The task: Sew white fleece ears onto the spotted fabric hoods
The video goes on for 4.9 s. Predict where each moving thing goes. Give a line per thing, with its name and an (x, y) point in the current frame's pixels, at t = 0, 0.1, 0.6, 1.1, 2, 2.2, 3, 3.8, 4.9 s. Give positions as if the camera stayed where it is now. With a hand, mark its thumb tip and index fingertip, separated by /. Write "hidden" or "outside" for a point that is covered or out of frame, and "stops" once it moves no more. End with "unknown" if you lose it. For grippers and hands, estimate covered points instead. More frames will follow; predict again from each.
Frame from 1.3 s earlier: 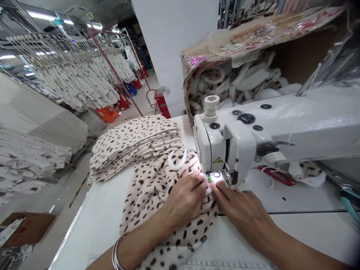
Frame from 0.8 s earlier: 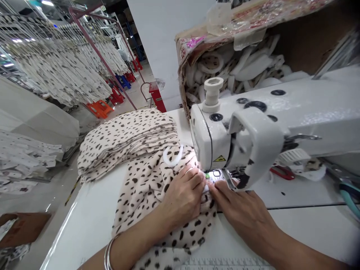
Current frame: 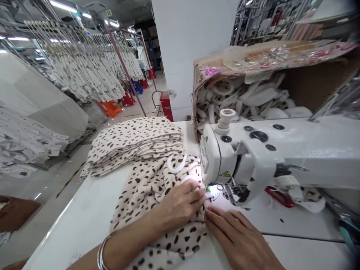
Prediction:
spotted fabric hood with white ears: (157, 195) (158, 196) (160, 196) (160, 196) (135, 266) (151, 256) (181, 201) (194, 188) (193, 196)
left hand: (207, 202)/(206, 203) (207, 201)/(204, 203) (203, 189)/(202, 195) (198, 190)/(205, 193) outside (154, 254)/(158, 231) (194, 170)/(199, 176) (200, 193)/(197, 188) (194, 236)/(198, 229)
right hand: (218, 230)/(202, 219) (218, 231)/(203, 220) (222, 222)/(203, 209) (226, 225)/(203, 210) (216, 267)/(196, 257) outside/(191, 260) (218, 261)/(216, 223) (223, 213)/(220, 203) (222, 230)/(215, 200)

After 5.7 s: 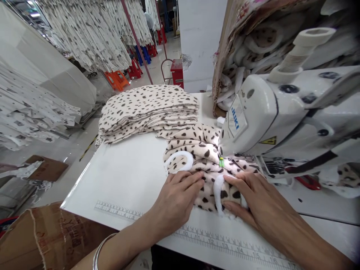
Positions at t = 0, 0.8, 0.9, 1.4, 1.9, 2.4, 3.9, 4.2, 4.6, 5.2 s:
left hand: (198, 191)/(209, 180) (191, 192)/(202, 182) (191, 193)/(203, 182) (192, 199)/(206, 178) (192, 198)/(205, 176) (222, 200)/(225, 190) (200, 194)/(199, 187) (204, 203)/(202, 173) (200, 201)/(199, 167) (205, 158)/(202, 163)
right hand: (226, 199)/(224, 179) (229, 200)/(226, 179) (229, 201)/(226, 179) (229, 199)/(219, 180) (229, 199)/(222, 182) (225, 199)/(220, 182) (237, 213)/(227, 198) (240, 216)/(226, 196) (244, 217)/(226, 197) (242, 211)/(229, 199)

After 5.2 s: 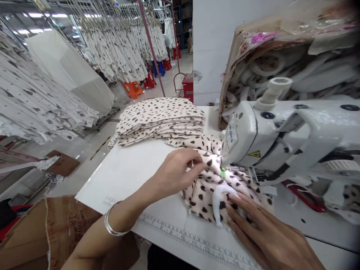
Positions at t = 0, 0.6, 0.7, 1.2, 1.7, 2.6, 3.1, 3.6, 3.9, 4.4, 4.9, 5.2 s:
spotted fabric hood with white ears: (210, 176) (211, 171) (211, 172) (209, 176) (210, 170) (207, 167) (207, 160) (207, 161) (209, 160) (207, 157) (206, 152) (207, 149)
left hand: (206, 165)/(203, 170) (217, 194)/(215, 192) (209, 205)/(217, 189) (178, 184)/(185, 171) (215, 192)/(219, 179) (217, 195)/(226, 189) (216, 176)/(218, 180) (217, 173)/(216, 179) (215, 171)/(217, 175) (211, 183)/(220, 186) (204, 171)/(217, 176) (203, 170)/(218, 176)
right hand: (240, 222)/(227, 208) (237, 216)/(228, 202) (236, 219)/(227, 203) (238, 223)/(225, 203) (239, 220)/(225, 202) (238, 218)/(225, 203) (240, 201)/(229, 189) (237, 195)/(229, 185) (236, 194)/(228, 181) (238, 197)/(230, 183) (235, 192)/(232, 185) (232, 193)/(230, 180)

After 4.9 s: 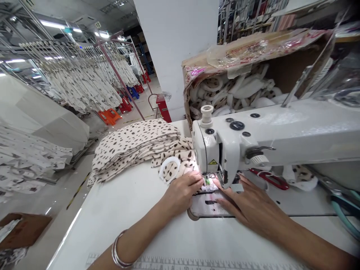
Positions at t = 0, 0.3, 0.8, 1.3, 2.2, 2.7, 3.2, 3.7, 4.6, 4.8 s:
spotted fabric hood with white ears: (187, 165) (187, 162) (186, 159) (186, 160) (203, 177) (201, 181) (204, 187) (206, 189) (207, 191) (208, 191)
left hand: (190, 184)/(203, 186) (189, 184)/(203, 185) (188, 183)/(202, 184) (189, 183)/(203, 183) (200, 198)/(192, 187) (197, 191)/(193, 177) (199, 203)/(201, 195) (200, 203)/(199, 183) (197, 202)/(201, 191) (198, 202)/(200, 190)
right hand: (219, 197)/(218, 190) (218, 199)/(214, 186) (217, 196)/(218, 190) (217, 197)/(215, 189) (269, 189)/(260, 194) (233, 203)/(232, 195) (228, 196)/(230, 190) (231, 194)/(231, 195) (222, 215)/(215, 186) (229, 194)/(232, 191)

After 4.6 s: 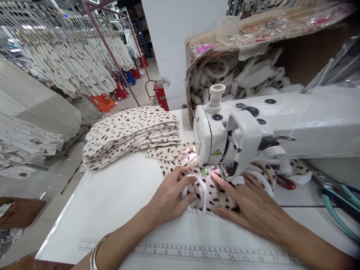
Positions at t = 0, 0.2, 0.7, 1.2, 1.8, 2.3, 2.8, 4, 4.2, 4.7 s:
spotted fabric hood with white ears: (204, 182) (205, 182) (206, 182) (206, 183) (207, 183) (204, 183) (205, 182) (193, 179) (197, 179) (199, 181)
left hand: (193, 193)/(198, 182) (194, 193)/(197, 181) (197, 193)/(196, 176) (195, 193)/(199, 181) (192, 194)/(199, 189) (204, 204)/(200, 194) (204, 203)/(199, 191) (200, 198)/(200, 192) (197, 198)/(197, 191) (197, 198)/(199, 188)
right hand: (218, 206)/(212, 178) (227, 186)/(229, 183) (234, 179)/(230, 174) (234, 180)/(230, 177) (234, 183)/(231, 181) (220, 221)/(212, 185) (227, 208)/(219, 176) (216, 211)/(203, 197) (228, 194)/(228, 187) (235, 205)/(234, 186)

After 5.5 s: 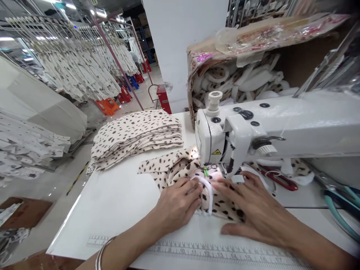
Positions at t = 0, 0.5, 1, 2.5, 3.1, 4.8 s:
spotted fabric hood with white ears: (198, 180) (196, 176) (195, 174) (188, 163) (186, 159) (146, 226)
left hand: (199, 198)/(203, 187) (210, 196)/(209, 188) (206, 185)/(205, 185) (194, 182)/(205, 181) (188, 178)/(203, 174) outside
right hand: (221, 226)/(209, 185) (221, 207)/(213, 188) (221, 195)/(211, 179) (220, 187)/(211, 178) (216, 187)/(211, 171) (208, 220)/(209, 207)

